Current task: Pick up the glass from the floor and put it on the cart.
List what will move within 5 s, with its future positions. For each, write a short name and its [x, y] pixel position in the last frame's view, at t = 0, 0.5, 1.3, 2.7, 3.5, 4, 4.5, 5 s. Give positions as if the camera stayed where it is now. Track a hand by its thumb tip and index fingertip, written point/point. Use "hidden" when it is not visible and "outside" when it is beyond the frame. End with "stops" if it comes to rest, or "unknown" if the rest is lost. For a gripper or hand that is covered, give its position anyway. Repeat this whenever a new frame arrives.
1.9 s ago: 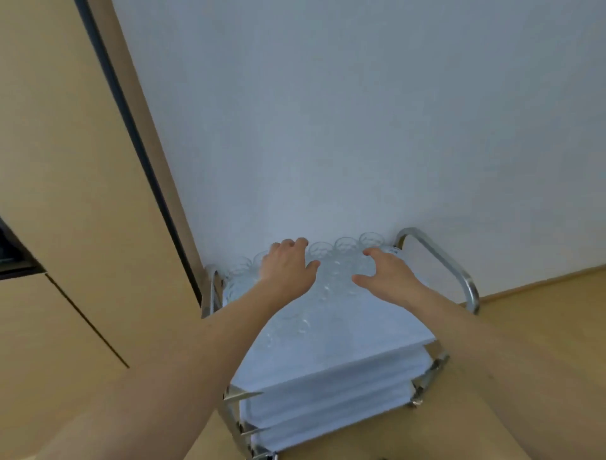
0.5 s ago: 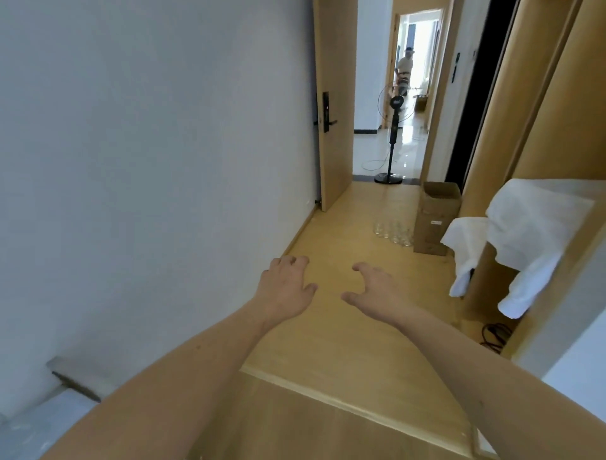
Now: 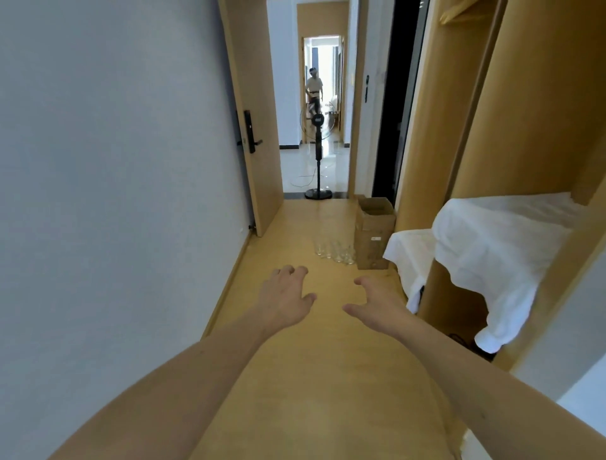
left hand: [315, 291]/[304, 268] [328, 233]/[320, 221] [343, 196]/[336, 190] [332, 179]/[327, 179] [336, 214]/[332, 216] [339, 250]/[336, 253] [345, 256]/[345, 256] [341, 252]/[339, 253]
right hand: [341, 304]/[354, 278] [340, 242]/[351, 227] [351, 202]/[356, 196] [343, 188]/[349, 189] [345, 223]/[350, 227] [343, 253]/[346, 256] [344, 259]/[343, 258] [349, 257]/[349, 257]

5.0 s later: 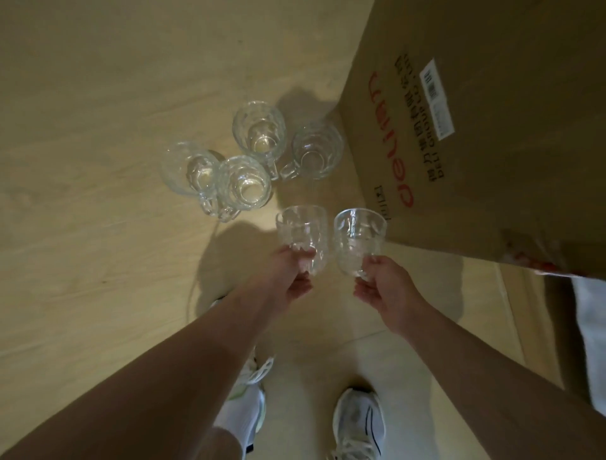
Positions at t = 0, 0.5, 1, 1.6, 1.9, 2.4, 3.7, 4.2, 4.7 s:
clear dimpled glass mug: [303, 238] [48, 91] hidden hidden hidden hidden hidden hidden hidden

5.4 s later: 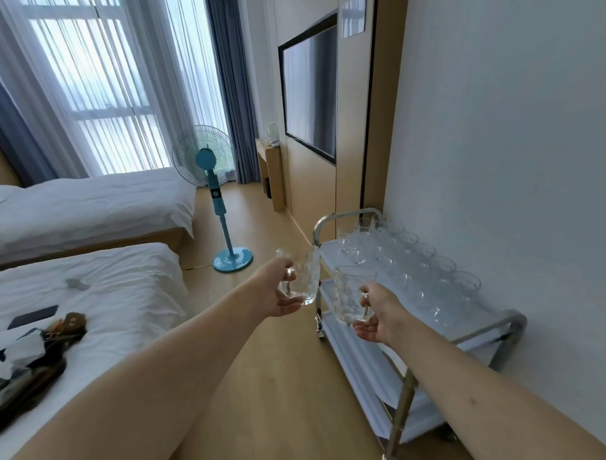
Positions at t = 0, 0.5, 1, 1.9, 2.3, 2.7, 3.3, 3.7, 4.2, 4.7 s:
clear dimpled glass mug: [298, 276] [312, 259] [315, 247] [365, 253] [369, 254] [373, 260] [369, 249] hidden hidden hidden
clear dimpled glass mug: [354, 295] [361, 279] [347, 270] [380, 267] [386, 268] [388, 270] [385, 264] [385, 264] hidden hidden
left hand: [293, 268]/[296, 280] [311, 250]/[311, 262] [314, 240]/[311, 251] [360, 262]/[360, 266] [366, 266]/[369, 270] [374, 272]/[369, 278] [361, 260]/[363, 261] [363, 225]/[374, 222] [371, 243]/[397, 235] [395, 459]/outside
right hand: [361, 295]/[360, 305] [365, 276]/[364, 285] [349, 270]/[346, 276] [378, 281]/[370, 283] [382, 283]/[375, 285] [380, 283]/[377, 286] [374, 273]/[389, 284] [367, 238]/[391, 244] [368, 256]/[403, 268] outside

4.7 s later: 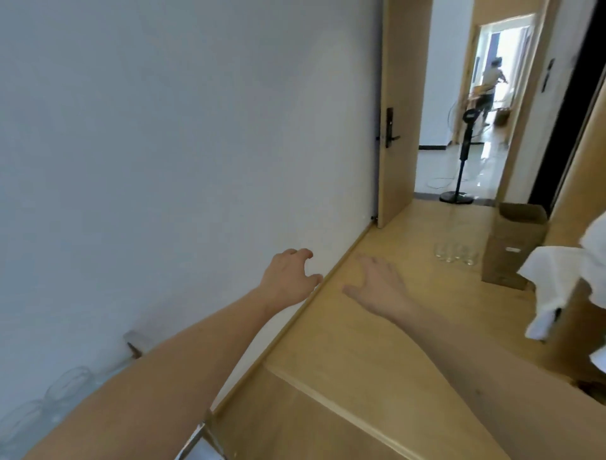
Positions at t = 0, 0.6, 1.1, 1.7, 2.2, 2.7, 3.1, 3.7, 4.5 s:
left hand: [321, 272]/[308, 252] [416, 253]/[408, 236] [405, 212]/[401, 201] [404, 197]/[401, 189] [428, 179]/[424, 174] [435, 177]/[433, 172] [432, 172]/[430, 170] [436, 173]/[433, 172] [442, 187]/[439, 189]
right hand: [340, 283]/[358, 252] [436, 260]/[455, 242] [417, 219]/[436, 207] [414, 205]/[430, 196] [442, 188]/[455, 182] [444, 185]/[456, 181] [438, 180]/[450, 178] [445, 180]/[454, 181] [455, 191]/[461, 195]

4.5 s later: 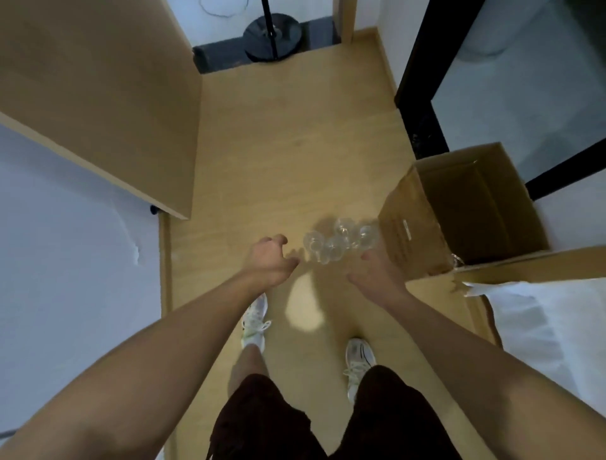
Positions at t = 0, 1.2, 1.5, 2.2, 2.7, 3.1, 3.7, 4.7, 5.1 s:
clear dimpled glass mug: [314, 243] [314, 243] [314, 242] [309, 205] outside outside outside hidden hidden
clear dimpled glass mug: [333, 248] [333, 248] [339, 255] [355, 223] outside outside outside hidden hidden
left hand: [299, 256]/[284, 240] [320, 263]/[320, 258] [321, 262]/[320, 257] [313, 220]/[312, 221] outside unknown
right hand: [347, 272]/[361, 261] [323, 260]/[322, 260] [327, 267]/[328, 265] [344, 239]/[347, 238] [404, 3]/[412, 9] unknown

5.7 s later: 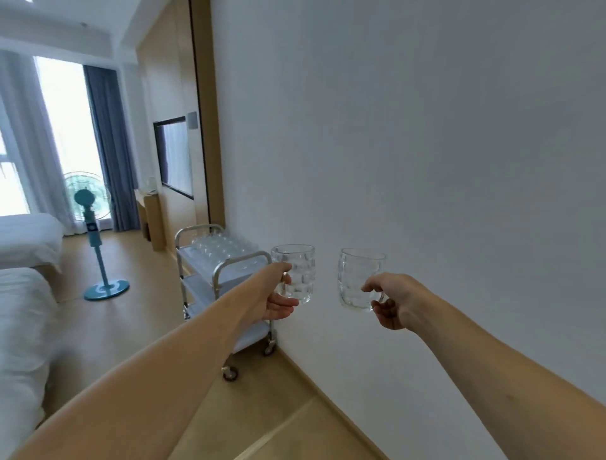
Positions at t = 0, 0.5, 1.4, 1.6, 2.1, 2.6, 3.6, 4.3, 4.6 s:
clear dimpled glass mug: [294, 273] [210, 245] [152, 246] [146, 244] [140, 242] [156, 236] [183, 236] [209, 247] [210, 250]
clear dimpled glass mug: [362, 278] [256, 247] [190, 248] [180, 247] [172, 246] [183, 243] [191, 247] [215, 253] [217, 255]
left hand: [291, 267]/[291, 284] [209, 241]/[210, 254] [151, 242]/[153, 252] [144, 241]/[146, 250] [139, 239]/[139, 247] [156, 234]/[155, 240] [184, 235]/[181, 240] [206, 250]/[205, 254] [208, 255]/[206, 258]
right hand: [362, 293]/[369, 294] [258, 257]/[263, 257] [188, 253]/[191, 256] [178, 251]/[182, 255] [168, 249]/[172, 253] [177, 245]/[181, 249] [195, 245]/[189, 250] [214, 255]/[208, 259] [215, 259]/[208, 261]

